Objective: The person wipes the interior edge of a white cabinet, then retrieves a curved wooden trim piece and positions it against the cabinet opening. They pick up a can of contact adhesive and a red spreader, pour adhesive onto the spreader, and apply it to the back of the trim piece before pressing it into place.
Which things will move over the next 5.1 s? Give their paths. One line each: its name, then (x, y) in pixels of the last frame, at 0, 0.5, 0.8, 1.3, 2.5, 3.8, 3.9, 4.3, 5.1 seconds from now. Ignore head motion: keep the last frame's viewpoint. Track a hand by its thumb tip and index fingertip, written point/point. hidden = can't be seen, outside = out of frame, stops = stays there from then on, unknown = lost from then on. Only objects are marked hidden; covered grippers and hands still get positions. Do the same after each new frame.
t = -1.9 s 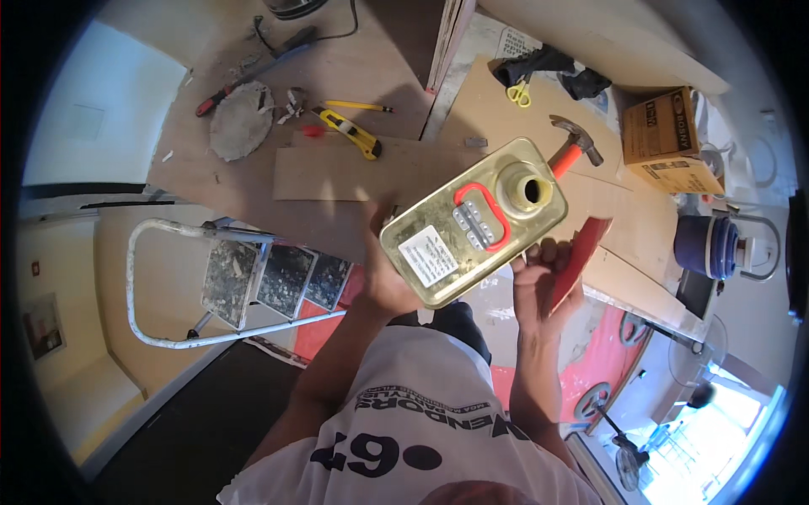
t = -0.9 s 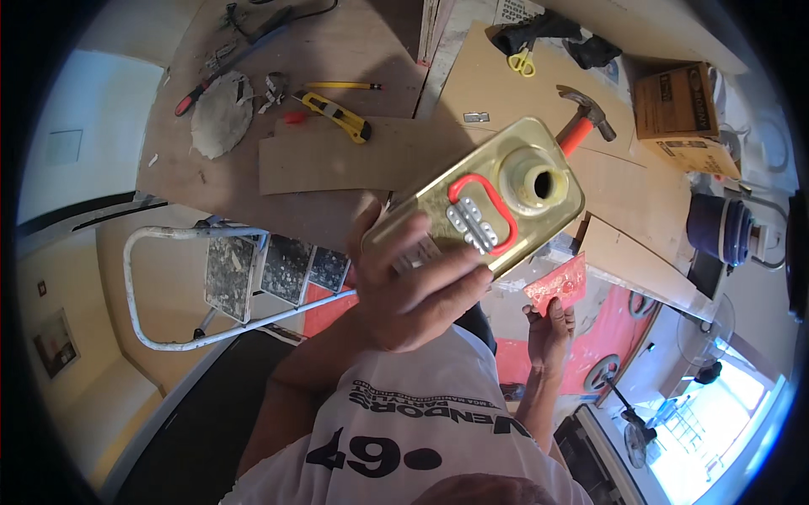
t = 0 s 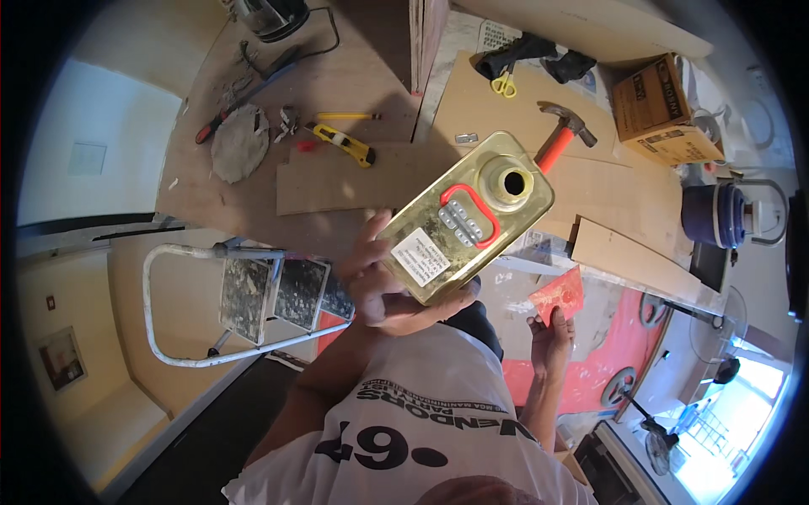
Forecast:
contact adhesive can: (465, 221) (453, 247) (419, 234) (536, 243) (544, 267) (579, 286) (581, 282) (579, 276) (610, 288)
red plastic spreader: (557, 297) (540, 316) (529, 323) (603, 325) (602, 332) (610, 324) (613, 321) (614, 310) (644, 302)
left hand: (470, 292)/(411, 263) (444, 258)/(365, 213) (441, 265)/(377, 212) (515, 289)/(517, 212) (529, 312)/(509, 249) (556, 306)/(583, 238) (557, 302)/(587, 235) (554, 297)/(581, 227) (584, 305)/(618, 233)
right hand: (560, 310)/(558, 303) (541, 332)/(541, 328) (542, 332)/(536, 330) (609, 335)/(610, 322) (609, 332)/(606, 325) (620, 323)/(612, 312) (622, 323)/(614, 312) (622, 313)/(614, 305) (652, 308)/(642, 295)

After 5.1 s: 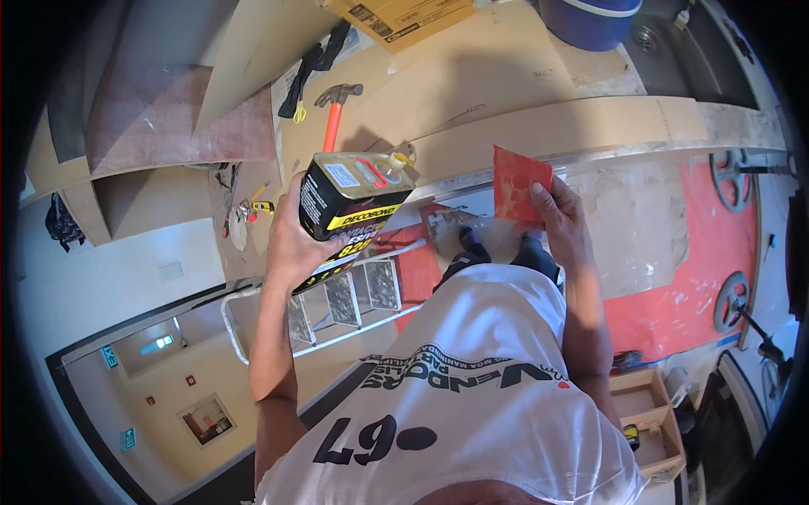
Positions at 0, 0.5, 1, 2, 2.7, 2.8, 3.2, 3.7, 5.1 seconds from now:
contact adhesive can: (351, 212) (397, 192) (394, 206) (215, 226) (243, 193) stops
red plastic spreader: (521, 184) (538, 159) (458, 154) (499, 138) (493, 146) (496, 149) (511, 146) (494, 154) (504, 149)
long wooden trim strip: (569, 126) (569, 126) (569, 126) (569, 126) (569, 126) (569, 126) (530, 146) (520, 139) (510, 145)
left hand: (342, 238)/(308, 174) (373, 220)/(343, 145) (391, 232)/(350, 169) (241, 229)/(217, 244) (280, 199)/(248, 225) (297, 210)/(265, 228) (406, 182)/(404, 174) (398, 183)/(403, 180) (406, 184)/(410, 185)
right hand: (534, 185)/(519, 176) (546, 172)/(539, 157) (490, 166)/(473, 144) (510, 150)/(508, 134) (509, 164)/(508, 145) (509, 164)/(510, 148) (519, 163)/(520, 149) (506, 170)/(509, 158) (512, 165)/(514, 151)

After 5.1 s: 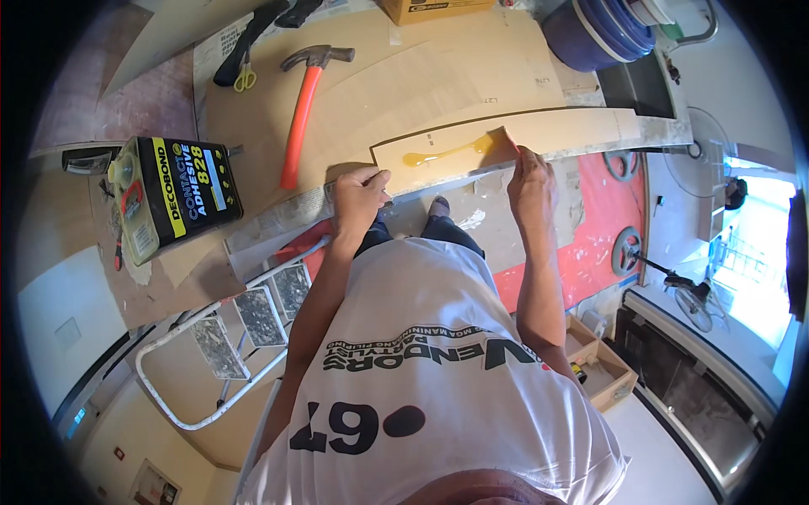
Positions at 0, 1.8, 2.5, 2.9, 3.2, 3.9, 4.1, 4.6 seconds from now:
red plastic spreader: (511, 143) (415, 148) (408, 156) (423, 147) (404, 168) (411, 183) (422, 182) (450, 148)
left hand: (386, 172)/(386, 173) (394, 177)/(398, 181) (391, 179)/(399, 181) (392, 177)/(397, 178) (365, 172)/(372, 172) (385, 136)/(384, 137) stops
right hand: (521, 158)/(519, 146) (431, 166)/(415, 144) (417, 180)/(403, 155) (438, 166)/(424, 145) (425, 185)/(407, 167) (434, 202)/(410, 187) (451, 195)/(427, 183) (462, 162)/(448, 145)

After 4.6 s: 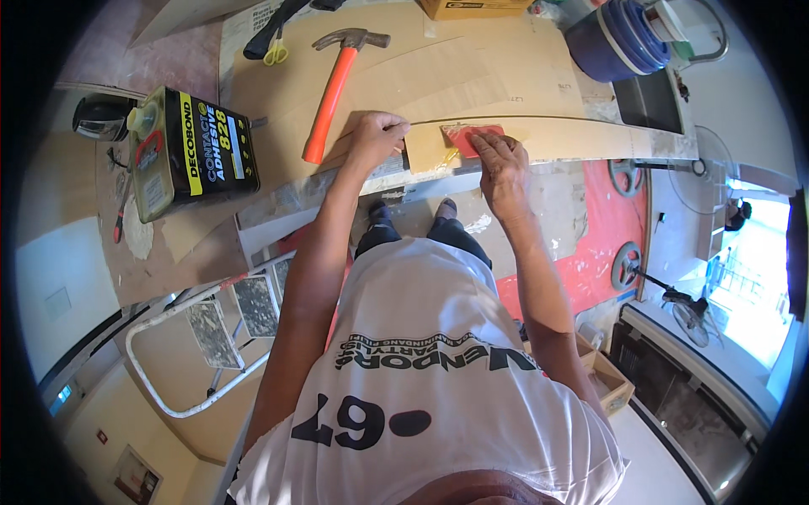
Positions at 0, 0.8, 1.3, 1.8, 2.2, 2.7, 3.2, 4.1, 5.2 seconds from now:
red plastic spreader: (475, 140) (455, 148) (512, 127) (520, 159) (494, 183) (490, 139) (496, 133) (537, 141) (515, 133)
left hand: (408, 125)/(408, 128) (405, 127)/(402, 128) (402, 127)/(401, 130) (401, 127)/(399, 130) (403, 128)/(401, 131) (402, 128)/(400, 130) (402, 128)/(401, 131) (395, 124)/(380, 102) (440, 168)/(457, 114)
right hand: (486, 155)/(474, 136) (471, 171)/(454, 150) (528, 150)/(517, 129) (529, 181)/(522, 159) (508, 201)/(493, 181) (495, 158)/(486, 135) (505, 151)/(494, 133) (551, 161)/(547, 141) (524, 154)/(515, 132)

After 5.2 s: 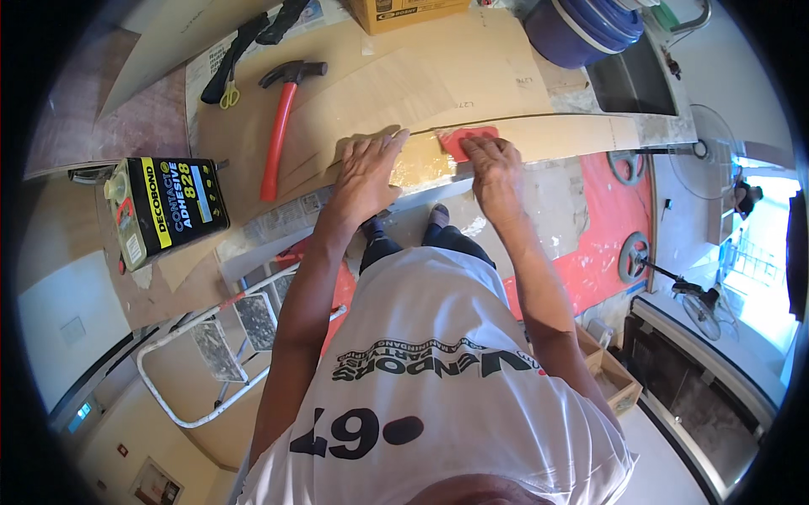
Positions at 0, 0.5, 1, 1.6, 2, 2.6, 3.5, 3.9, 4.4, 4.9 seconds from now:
red plastic spreader: (469, 141) (491, 164) (493, 139) (479, 163) (525, 148) (537, 127) (580, 100) (516, 140) (510, 147) (500, 156)
long wooden trim strip: (499, 138) (495, 143) (494, 142) (490, 142) (497, 146) (503, 146) (533, 134) (483, 141) (461, 154) (442, 161)
left hand: (394, 187)/(402, 131) (394, 187)/(401, 133) (394, 185)/(399, 134) (394, 184)/(398, 137) (393, 186)/(397, 138) (390, 190)/(394, 140) (365, 173)/(372, 112) (312, 211)/(309, 163) (308, 216)/(302, 159) (295, 175)/(274, 126)
right hand: (482, 163)/(469, 140) (509, 186)/(494, 165) (503, 158)/(493, 136) (500, 182)/(483, 165) (536, 172)/(526, 149) (542, 148)/(535, 127) (590, 115)/(585, 102) (527, 156)/(525, 145) (515, 163)/(517, 152) (511, 171)/(511, 157)

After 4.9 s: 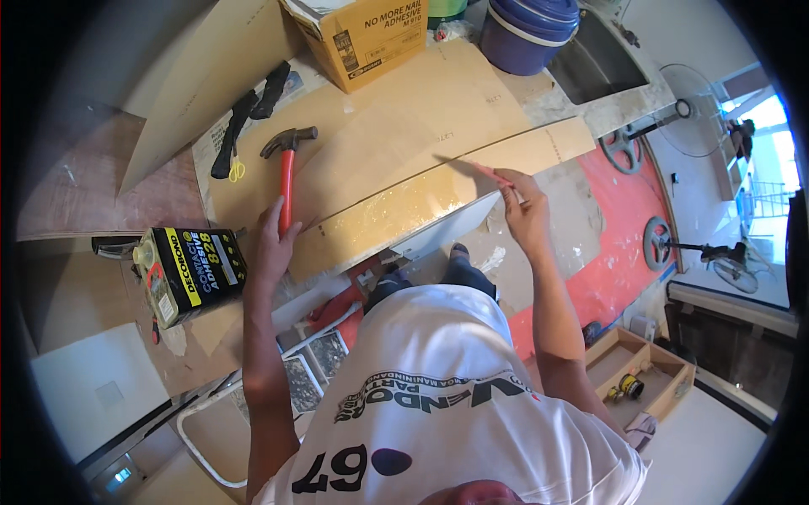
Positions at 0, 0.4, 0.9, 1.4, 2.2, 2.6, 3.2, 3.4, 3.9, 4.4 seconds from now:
red plastic spreader: (489, 174) (481, 177) (476, 174) (464, 187) (494, 175) (492, 161) (475, 174) (485, 203) (465, 172) (508, 148)
left hand: (308, 232)/(281, 190) (400, 243)/(392, 179) (396, 236)/(390, 181) (397, 235)/(389, 186) (387, 238)/(383, 194) stops
right hand: (503, 186)/(500, 172) (495, 196)/(480, 175) (492, 192)/(477, 172) (484, 207)/(465, 190) (509, 191)/(495, 172) (506, 177)/(492, 159) (495, 190)/(476, 175) (506, 218)/(486, 205) (481, 192)/(466, 173) (524, 170)/(514, 154)

